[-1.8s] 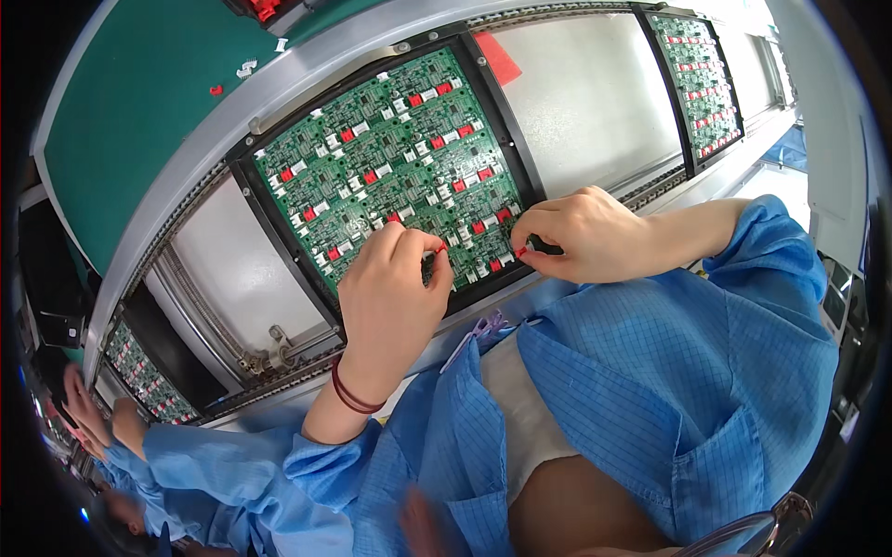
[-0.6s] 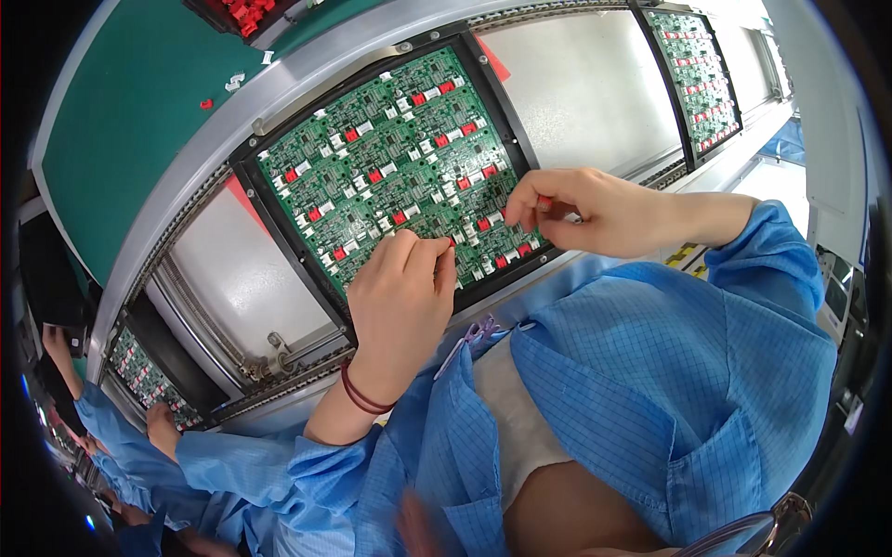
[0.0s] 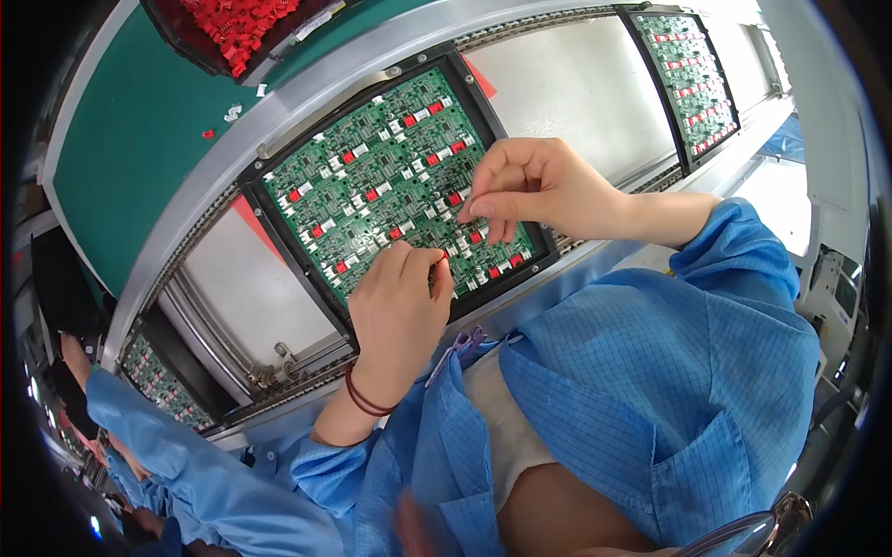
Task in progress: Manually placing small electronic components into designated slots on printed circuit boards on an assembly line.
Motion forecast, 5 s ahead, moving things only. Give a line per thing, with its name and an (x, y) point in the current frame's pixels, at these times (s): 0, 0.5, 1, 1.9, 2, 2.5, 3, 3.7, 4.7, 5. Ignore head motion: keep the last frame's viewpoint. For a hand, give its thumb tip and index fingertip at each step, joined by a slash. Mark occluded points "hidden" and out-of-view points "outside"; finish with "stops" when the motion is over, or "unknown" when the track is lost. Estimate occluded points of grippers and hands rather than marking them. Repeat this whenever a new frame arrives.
small red connector: (445, 255) (432, 273) stops
small red connector: (467, 212) (479, 215) (491, 219) (443, 214) (441, 215) (418, 235) stops
bunch of small red connectors: hidden hidden hidden hidden hidden (243, 255) (266, 258) (305, 298) (278, 291) (265, 295)
small red connector: hidden hidden hidden hidden hidden hidden hidden (392, 260) (393, 199) (391, 198)
left hand: (439, 267)/(432, 267) (246, 1)/outside outside (118, 59)/(136, 41) (123, 85)/(140, 64) (223, 247)/(242, 242) (249, 257)/(262, 237) (315, 289)/(329, 281) (278, 290)/(290, 279) (275, 294)/(282, 284)
right hand: (481, 213)/(477, 206) (510, 235)/(478, 216) (493, 214)/(484, 205) (420, 246)/(394, 235) (418, 248)/(396, 236) (379, 259)/(364, 249) (377, 258)/(353, 251) (357, 294)/(333, 275) (351, 225)/(335, 216) (346, 228)/(333, 218)

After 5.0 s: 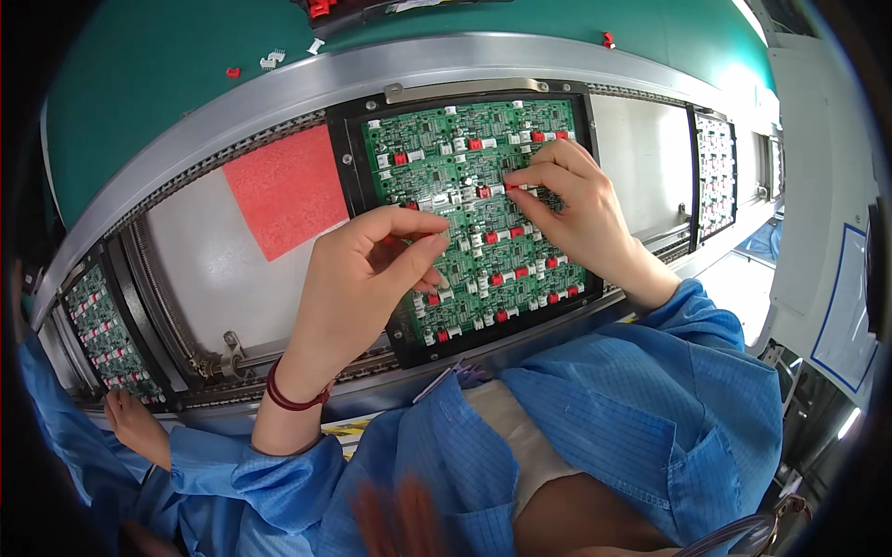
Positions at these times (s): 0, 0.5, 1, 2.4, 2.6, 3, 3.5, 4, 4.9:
black carrier with green circuit boards: (484, 213) (480, 218) (500, 199) (497, 226) stops
bunch of small red connectors: (404, 241) (391, 232) (503, 104) (467, 140) (472, 149) (464, 158) (487, 137) (507, 107) (517, 110)
small red connector: hidden hidden hidden hidden hidden hidden (634, 228) (657, 201) (681, 166)
left hand: (435, 242)/(437, 234) (399, 243)/(402, 216) (521, 102)/(513, 83) (516, 116)/(501, 97) (518, 130)/(504, 109) (509, 147)/(494, 126) (493, 149)/(488, 123) (503, 120)/(507, 94) (513, 127)/(519, 100)
right hand: (519, 197)/(515, 180) (590, 120)/(600, 121) (631, 133)/(646, 122) outside outside (653, 193)/(659, 175) (642, 226)/(642, 221) (668, 210)/(663, 197) (684, 179)/(681, 162)

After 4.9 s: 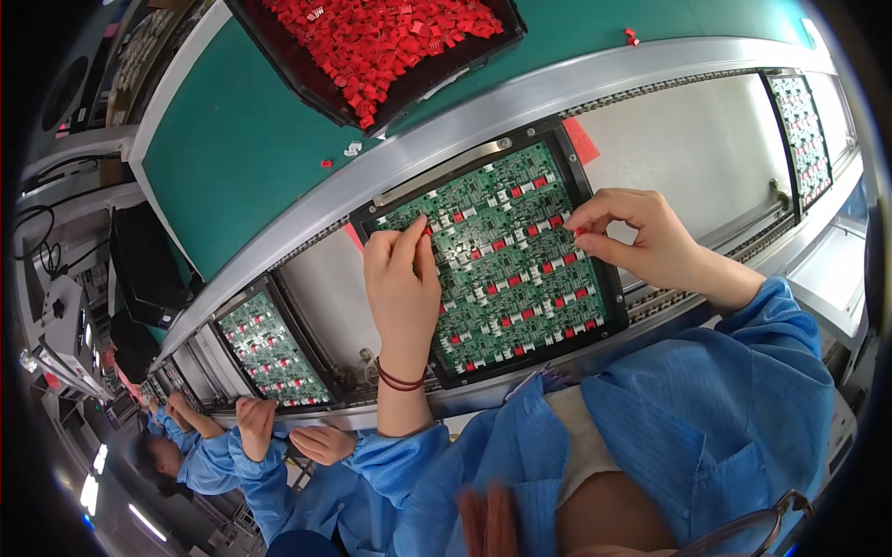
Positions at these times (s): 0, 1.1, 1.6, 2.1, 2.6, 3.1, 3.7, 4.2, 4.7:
bunch of small red connectors: (425, 230) (381, 289) (376, 290) (371, 301) (366, 367) (364, 374) (343, 369) (356, 383) (364, 384)
small red connector: (578, 231) (495, 219) (491, 222) (488, 223) hidden hidden hidden hidden hidden
left hand: (425, 242)/(423, 224) (380, 284)/(384, 275) (379, 287)/(381, 276) (380, 305)/(375, 294) (370, 375)/(360, 363) (367, 381)/(362, 370) (355, 383)/(351, 370) (369, 397)/(366, 388) (370, 394)/(370, 384)
right hand: (585, 243)/(574, 229) (468, 263)/(459, 255) (462, 265)/(461, 258) (452, 271)/(451, 265) (451, 326)/(447, 327) (445, 327)/(433, 318) (310, 149)/(292, 129) (306, 158)/(293, 147) (277, 190)/(255, 179)

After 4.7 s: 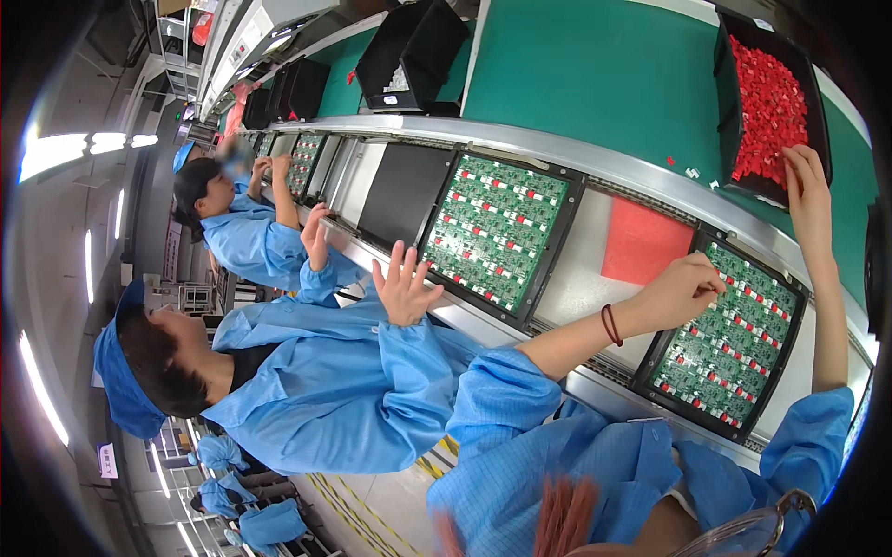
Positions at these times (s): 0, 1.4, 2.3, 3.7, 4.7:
bunch of small red connectors: (714, 285) (749, 272) hidden hidden hidden
small red connector: hidden (780, 293) (761, 286) (692, 301) (733, 325)
left hand: (712, 296)/(717, 290) (743, 273)/(754, 265) (709, 243)/(718, 232) (676, 253)/(688, 226) (685, 246)/(694, 212)
right hand: (791, 164)/(788, 147) (777, 299)/(780, 289) (758, 293)/(761, 283) (693, 313)/(698, 301) (737, 327)/(739, 322)

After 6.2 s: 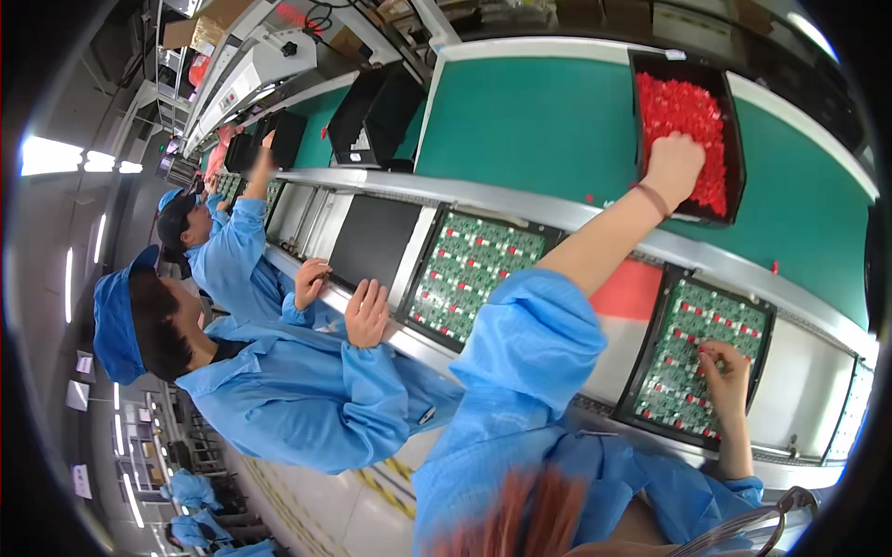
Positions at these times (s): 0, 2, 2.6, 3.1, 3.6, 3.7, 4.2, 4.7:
black carrier with green circuit boards: (700, 359) (700, 359) (700, 359) (700, 359) (705, 373) (700, 371) (616, 342) (616, 320)
small red connector: (700, 347) (663, 323) hidden hidden hidden hidden hidden hidden
bunch of small red connectors: hidden (618, 279) (602, 362) (610, 399) (581, 370) (581, 363) (570, 320) (596, 294)
left hand: (684, 162)/(681, 162) (616, 285)/(618, 281) (604, 374)/(609, 381) (606, 405)/(614, 410) (576, 364)/(584, 364) (576, 356)/(584, 354) (563, 325)/(579, 322) (597, 299)/(605, 293)
right hand: (701, 360)/(702, 349) (665, 329)/(666, 320) (623, 389)/(616, 367) (627, 411)/(628, 402) (741, 360)/(740, 362) (736, 356)/(736, 359) (656, 340)/(655, 332) (647, 315)/(647, 307)

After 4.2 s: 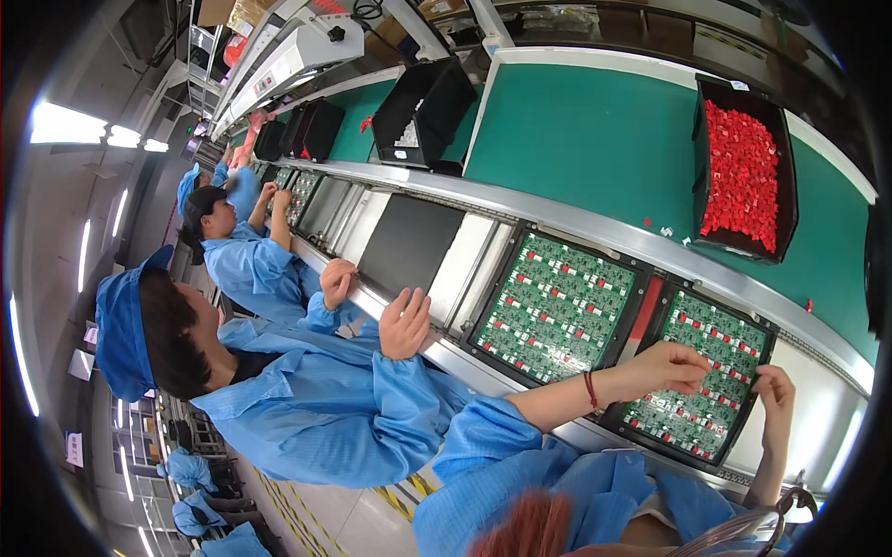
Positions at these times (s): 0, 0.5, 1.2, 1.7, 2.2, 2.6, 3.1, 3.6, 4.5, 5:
black carrier with green circuit boards: (694, 376) (692, 355) stops
bunch of small red connectors: (704, 368) (705, 337) (702, 339) (682, 325) (651, 363) (645, 372) (650, 341) (655, 299) (661, 312) (643, 312)
small red connector: hidden (737, 351) (698, 391) (679, 383) hidden hidden hidden hidden hidden hidden
small red connector: hidden hidden hidden hidden hidden (654, 378) (659, 350) (667, 363) hidden hidden
left hand: (701, 374)/(708, 369) (707, 342)/(711, 336) (702, 335)/(704, 334) (682, 329)/(685, 326) (650, 379)/(658, 370) (643, 375)/(649, 369) (649, 346)/(658, 339) (660, 300)/(673, 296) (662, 306)/(667, 308) (640, 313)/(644, 313)
right hand: (759, 385)/(759, 378) (744, 360)/(745, 352) (697, 397)/(703, 391) (681, 391)/(687, 386) (677, 408)/(682, 384) (662, 390)/(664, 373) (658, 360)/(661, 346) (670, 368)/(672, 362) (670, 350)/(674, 335) (639, 324)/(644, 314)

